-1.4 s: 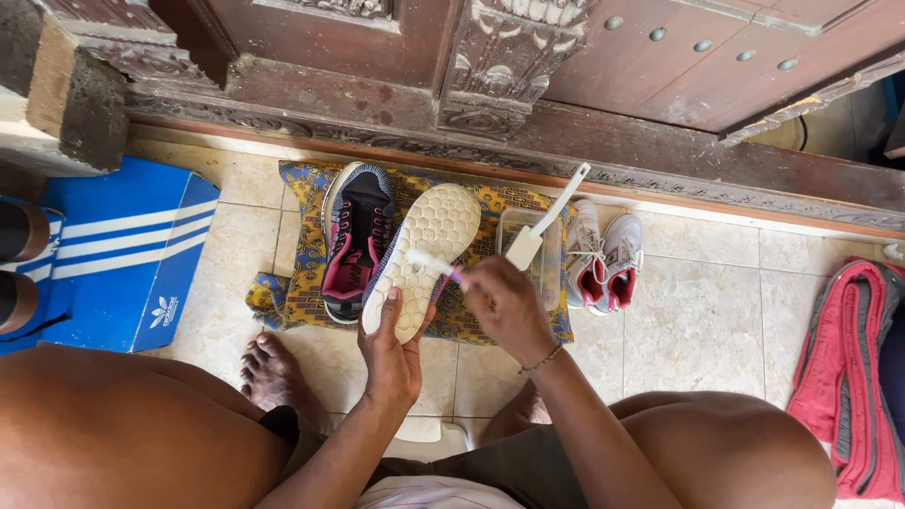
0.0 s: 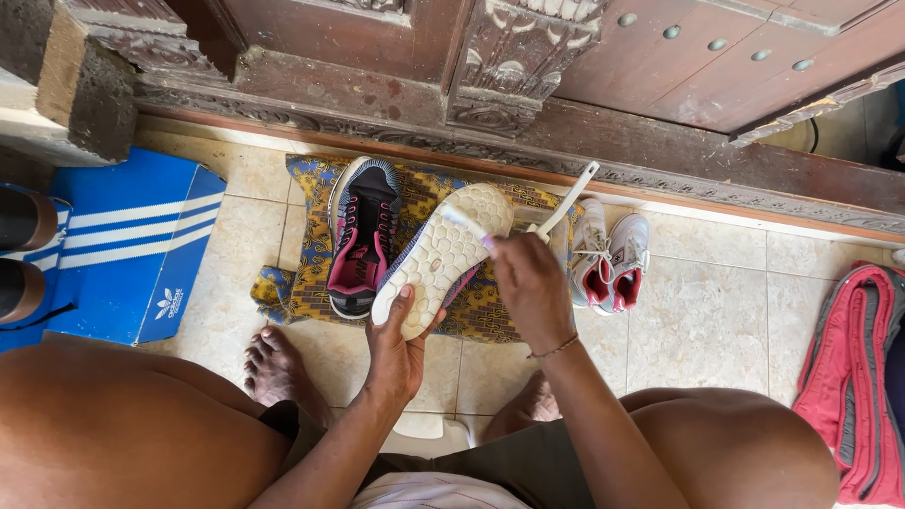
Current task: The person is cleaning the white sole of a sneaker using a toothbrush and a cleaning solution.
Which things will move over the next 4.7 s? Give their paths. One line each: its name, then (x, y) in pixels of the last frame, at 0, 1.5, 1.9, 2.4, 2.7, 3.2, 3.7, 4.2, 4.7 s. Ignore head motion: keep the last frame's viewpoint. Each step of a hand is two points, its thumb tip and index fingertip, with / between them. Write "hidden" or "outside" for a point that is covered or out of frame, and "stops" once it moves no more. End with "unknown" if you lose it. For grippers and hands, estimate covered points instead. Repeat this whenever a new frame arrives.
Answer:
purple and white toothbrush: (484, 238) (496, 238) (506, 234) (487, 243) (496, 240) (472, 233) stops
left hand: (410, 286)/(405, 276) (400, 281)/(402, 276) (401, 281)/(403, 276) (398, 280)/(402, 275) (407, 285)/(410, 280) (426, 286)/(435, 295) (401, 270)/(378, 317) (404, 203)/(381, 148) (374, 206)/(377, 164)
right hand: (501, 252)/(495, 254) (509, 252)/(502, 251) (522, 249)/(515, 250) (505, 256)/(499, 260) (505, 249)/(501, 232) (448, 250)/(480, 229) stops

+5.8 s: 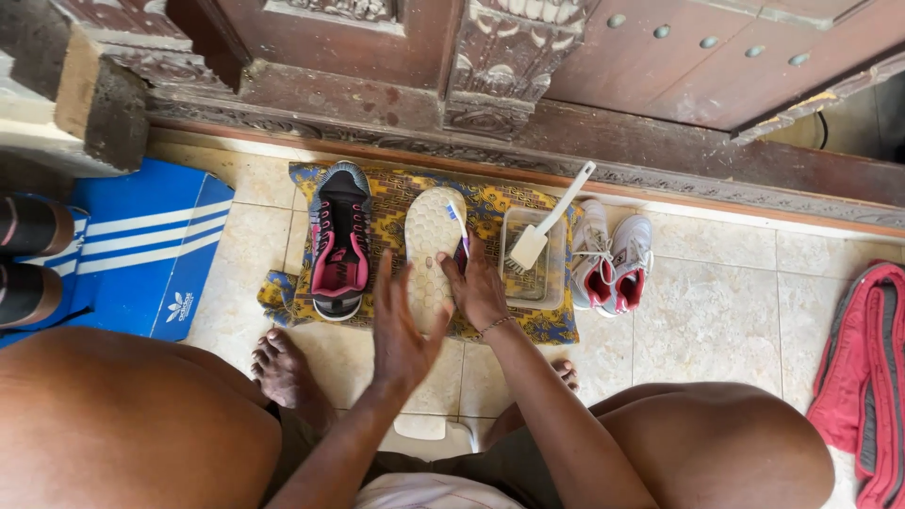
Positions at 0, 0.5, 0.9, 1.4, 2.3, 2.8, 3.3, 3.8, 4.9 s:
purple and white toothbrush: (464, 235) (457, 238) (453, 289) (439, 295) (452, 258) (440, 305) (467, 267) (460, 275) (455, 282)
right hand: (439, 254)/(466, 230) (437, 258)/(461, 228) (473, 297)/(466, 293) (465, 288)/(447, 295) (469, 266)/(451, 261) (452, 303)/(442, 304) (477, 276)/(473, 271) (469, 281)/(465, 280) (466, 285)/(460, 285)

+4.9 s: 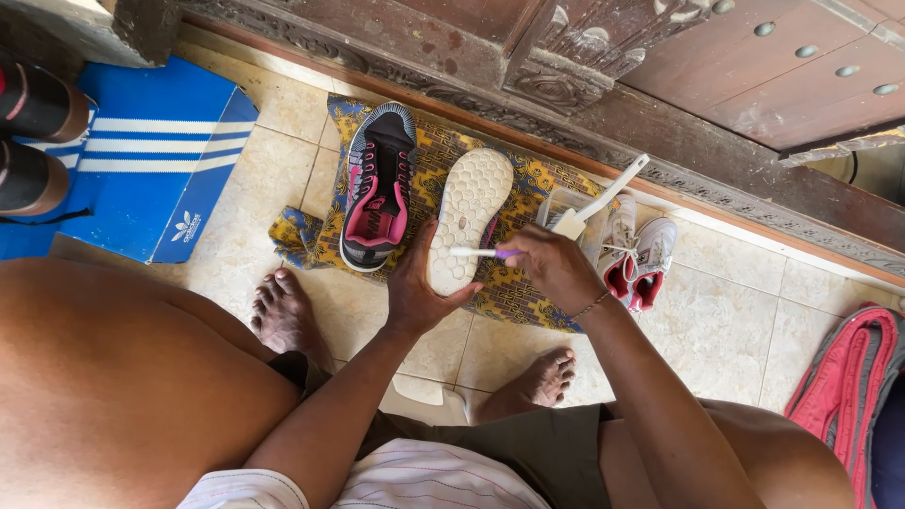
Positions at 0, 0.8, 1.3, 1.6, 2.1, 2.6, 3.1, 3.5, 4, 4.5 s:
purple and white toothbrush: (496, 253) (504, 260) (595, 256) (587, 270) (590, 262) (516, 235) (485, 246) (487, 240) (480, 233) (622, 169)
right hand: (508, 259)/(501, 257) (515, 264)/(507, 259) (615, 260)/(605, 254) (607, 273)/(601, 268) (613, 263)/(603, 260) (528, 246)/(528, 237) (499, 254)/(500, 250) (502, 247)/(503, 245) (492, 239)/(496, 238) (600, 191)/(624, 182)

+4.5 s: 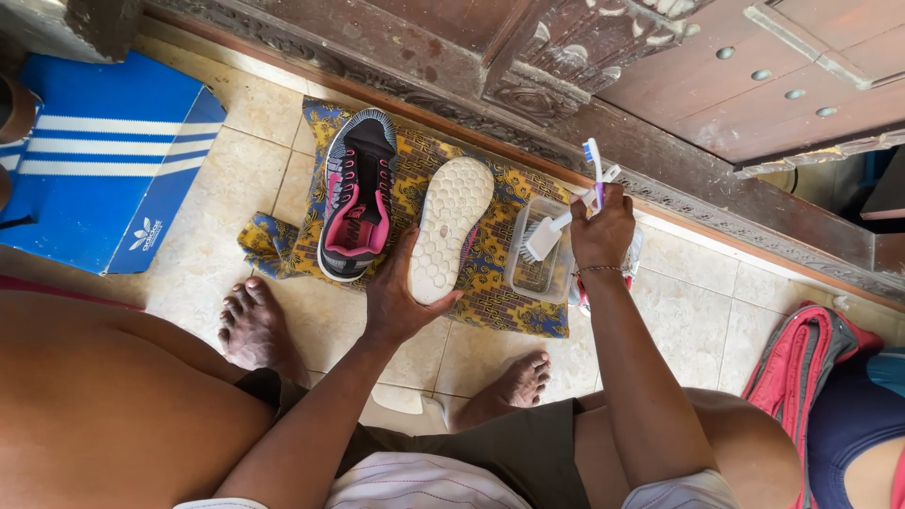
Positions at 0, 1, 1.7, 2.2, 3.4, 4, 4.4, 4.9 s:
purple and white toothbrush: (598, 181) (560, 177) (484, 234) (480, 232) (488, 224) (460, 240) (471, 222) (486, 244)
white long-handled scrub brush: (571, 215) (561, 184) (557, 191) stops
right hand: (577, 201)/(600, 194) (559, 190)/(580, 178) (492, 229)/(494, 222) (487, 232)/(487, 235) (496, 229)/(498, 232) (463, 238)/(470, 247) (477, 221)/(479, 230) (492, 248)/(495, 252)

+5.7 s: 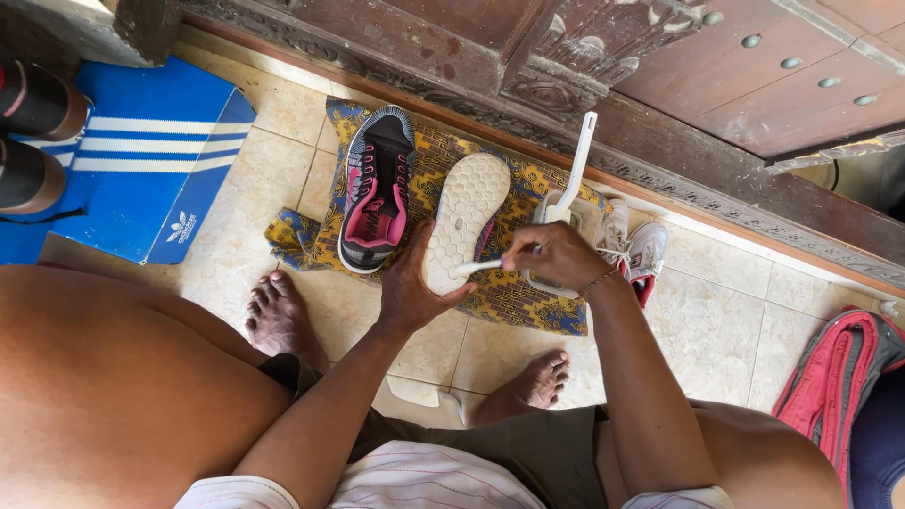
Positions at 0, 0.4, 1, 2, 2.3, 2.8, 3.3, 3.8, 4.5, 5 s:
purple and white toothbrush: (499, 263) (496, 261) (497, 231) (469, 269) (475, 249) (468, 264) (510, 247) (583, 275) (577, 242) (487, 232)
right hand: (507, 263)/(509, 266) (505, 259)/(509, 264) (507, 229)/(514, 238) (471, 267)/(476, 271) (481, 252)/(489, 258) (474, 266)/(478, 270) (509, 252)/(514, 250) (587, 276)/(592, 276) (588, 250)/(588, 245) (499, 242)/(494, 238)

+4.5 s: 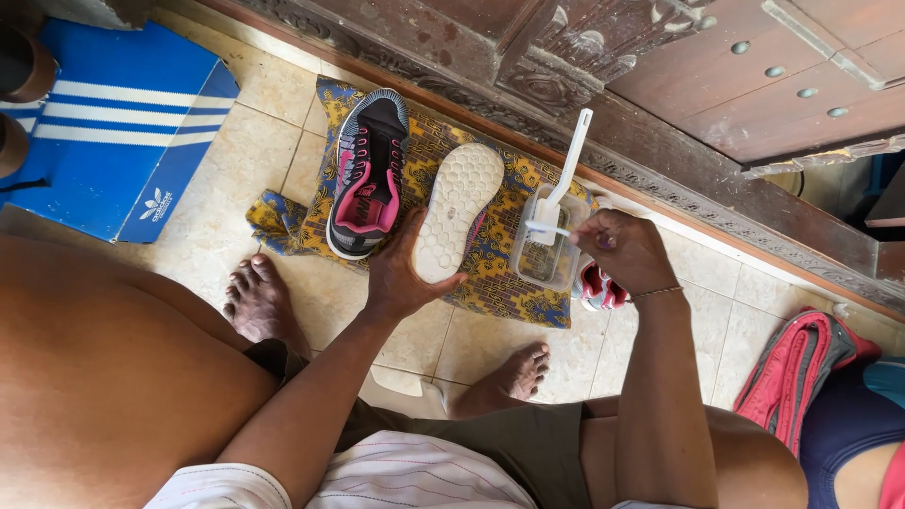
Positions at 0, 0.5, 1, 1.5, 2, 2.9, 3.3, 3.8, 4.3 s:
purple and white toothbrush: (568, 233) (482, 220) (472, 217) (478, 213) (486, 212) (454, 252) (456, 246) (486, 234) (482, 260)
right hand: (579, 242)/(579, 237) (493, 231)/(488, 226) (483, 225)/(478, 226) (490, 220)/(484, 219) (500, 226)/(493, 224) (463, 254)/(459, 261) (468, 246)/(462, 251) (499, 243)/(495, 246) (491, 264)/(490, 266)

